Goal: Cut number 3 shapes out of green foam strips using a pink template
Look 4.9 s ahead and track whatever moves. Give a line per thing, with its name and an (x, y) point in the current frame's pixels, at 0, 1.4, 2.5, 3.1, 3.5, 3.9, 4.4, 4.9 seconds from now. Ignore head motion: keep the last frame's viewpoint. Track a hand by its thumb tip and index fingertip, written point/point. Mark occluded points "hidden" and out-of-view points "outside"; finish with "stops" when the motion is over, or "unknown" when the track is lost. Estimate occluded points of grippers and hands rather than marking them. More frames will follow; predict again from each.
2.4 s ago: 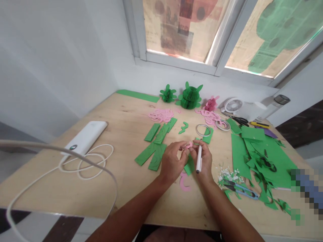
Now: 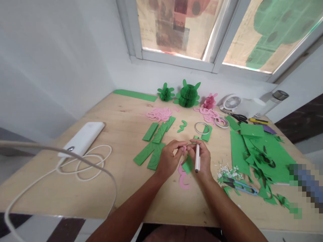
white marker pen: (197, 158) (195, 159) (196, 158) (196, 158) (197, 158) (197, 157) (195, 155) (194, 164)
small pink wavy cutout: (185, 148) (185, 147) (184, 148) (185, 148) (186, 147) (185, 148) (182, 145) (179, 144)
left hand: (182, 148)/(188, 144) (184, 152)/(187, 139) (187, 149)/(186, 143) (188, 150)/(186, 143) (188, 152)/(186, 143) (187, 153)/(186, 144) (184, 150)/(183, 142) (181, 148)/(181, 143)
right hand: (184, 148)/(191, 142) (187, 148)/(191, 143) (187, 148)/(192, 142) (187, 147)/(192, 142) (188, 147)/(192, 142) (188, 147)/(192, 143) (188, 147)/(190, 141) (189, 159)/(185, 154)

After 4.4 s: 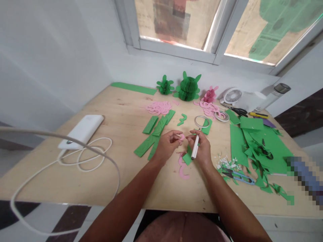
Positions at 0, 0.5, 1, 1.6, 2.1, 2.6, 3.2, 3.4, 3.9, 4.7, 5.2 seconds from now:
white marker pen: (195, 147) (193, 155) (191, 158) (192, 155) (193, 152) (195, 150) (198, 151) (198, 151) (199, 150) (202, 151) (204, 150)
small pink wavy cutout: (182, 138) (179, 136) (179, 135) (184, 142) (187, 144) (187, 142) (189, 142) (190, 142) stops
left hand: (184, 142)/(183, 135) (181, 141)/(181, 135) (180, 140)/(180, 135) (183, 144)/(186, 142) (186, 147)/(191, 144) (187, 143)/(187, 140) (188, 146)/(189, 140) (191, 147)/(190, 142) stops
right hand: (188, 139)/(190, 134) (188, 151)/(185, 147) (186, 153)/(183, 150) (190, 150)/(185, 144) (192, 146)/(189, 141) (192, 144)/(192, 138) (192, 143)/(194, 139) (193, 143)/(195, 138) (193, 143)/(195, 138) (194, 142)/(197, 137) (196, 142)/(200, 136)

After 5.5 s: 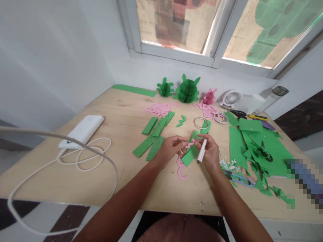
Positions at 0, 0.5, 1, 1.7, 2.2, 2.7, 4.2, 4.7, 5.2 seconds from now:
white marker pen: (202, 151) (202, 151) (201, 151) (212, 146) (208, 114) (202, 112) (195, 178) (195, 178) (197, 176)
small pink wavy cutout: (190, 145) (190, 144) (190, 144) (199, 138) (204, 109) (202, 106) hidden hidden hidden
left hand: (189, 146)/(189, 142) (189, 148)/(189, 147) (189, 147)/(188, 148) (186, 145)/(188, 142) (184, 148)/(191, 147) (184, 150)/(189, 151) (180, 164)/(178, 161) (177, 165)/(178, 163) (177, 166)/(179, 165)
right hand: (194, 142)/(198, 137) (194, 142)/(197, 137) (193, 142)/(197, 137) (203, 136)/(207, 131) (205, 112)/(206, 110) (203, 111)/(203, 109) (194, 170)/(191, 166) (196, 172)/(191, 168) (197, 169)/(193, 165)

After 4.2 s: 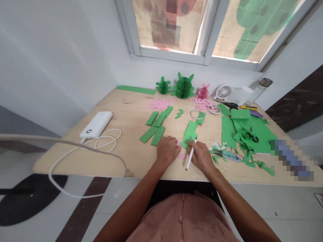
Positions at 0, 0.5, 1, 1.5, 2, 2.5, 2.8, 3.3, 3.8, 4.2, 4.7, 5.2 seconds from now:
white marker pen: (191, 155) (190, 156) (192, 154) (193, 145) (194, 145) (199, 145) (193, 161) (198, 169) (195, 170) (193, 169) (193, 169) (196, 170)
green foam strip: (188, 141) (188, 141) (188, 141) (188, 141) (188, 145) (192, 143) (189, 154) (191, 155) (191, 155) (191, 155) (193, 155) (176, 150)
left hand: (178, 146)/(177, 145) (176, 147)/(177, 146) (176, 148)/(177, 148) (175, 148)/(177, 147) (176, 148)/(179, 147) (176, 148)/(179, 148) (176, 149)/(178, 148) (175, 149)/(178, 148) (175, 153)/(178, 150) (177, 154)/(179, 150) (186, 153)/(186, 152) (169, 153)/(170, 150)
right hand: (190, 149)/(187, 147) (191, 151)/(187, 148) (192, 149)/(188, 146) (194, 142)/(189, 141) (194, 144)/(188, 142) (199, 141)/(195, 141) (193, 157)/(192, 156) (197, 167)/(196, 163) (195, 167)/(192, 165) (194, 167)/(191, 163) (194, 166)/(191, 163) (195, 164)/(191, 163)

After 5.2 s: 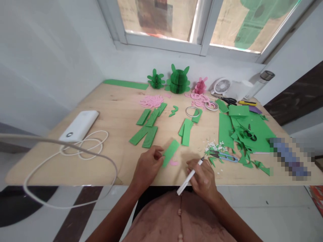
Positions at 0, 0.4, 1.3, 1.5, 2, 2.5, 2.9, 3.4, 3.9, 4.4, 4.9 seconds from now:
white marker pen: (190, 176) (177, 171) (176, 170) (179, 169) (188, 165) (193, 167) (191, 171) (191, 174) (182, 170) stops
green foam strip: (170, 153) (160, 155) (160, 153) (162, 152) (170, 151) (170, 152) stops
pink number 3 template: (174, 161) (169, 154) (169, 151) (172, 151) (177, 153) (177, 152) (178, 155) (175, 150) (169, 156) stops
left hand: (162, 157)/(163, 153) (155, 162)/(157, 159) (156, 159)/(159, 157) (157, 158)/(160, 156) (166, 157)/(169, 157) (170, 159)/(173, 158) (177, 155)/(179, 150) (178, 152)/(176, 148) (168, 155)/(169, 148) (162, 158)/(166, 153) (165, 167)/(170, 159)
right hand: (190, 170)/(186, 168) (178, 163)/(173, 164) (174, 161)/(171, 162) (178, 160)/(174, 161) (187, 155)/(185, 155) (186, 153)/(190, 153) (185, 157)/(188, 156) (187, 159)/(189, 158) (179, 163)/(174, 161) (178, 164)/(170, 162) (177, 163)/(171, 161)

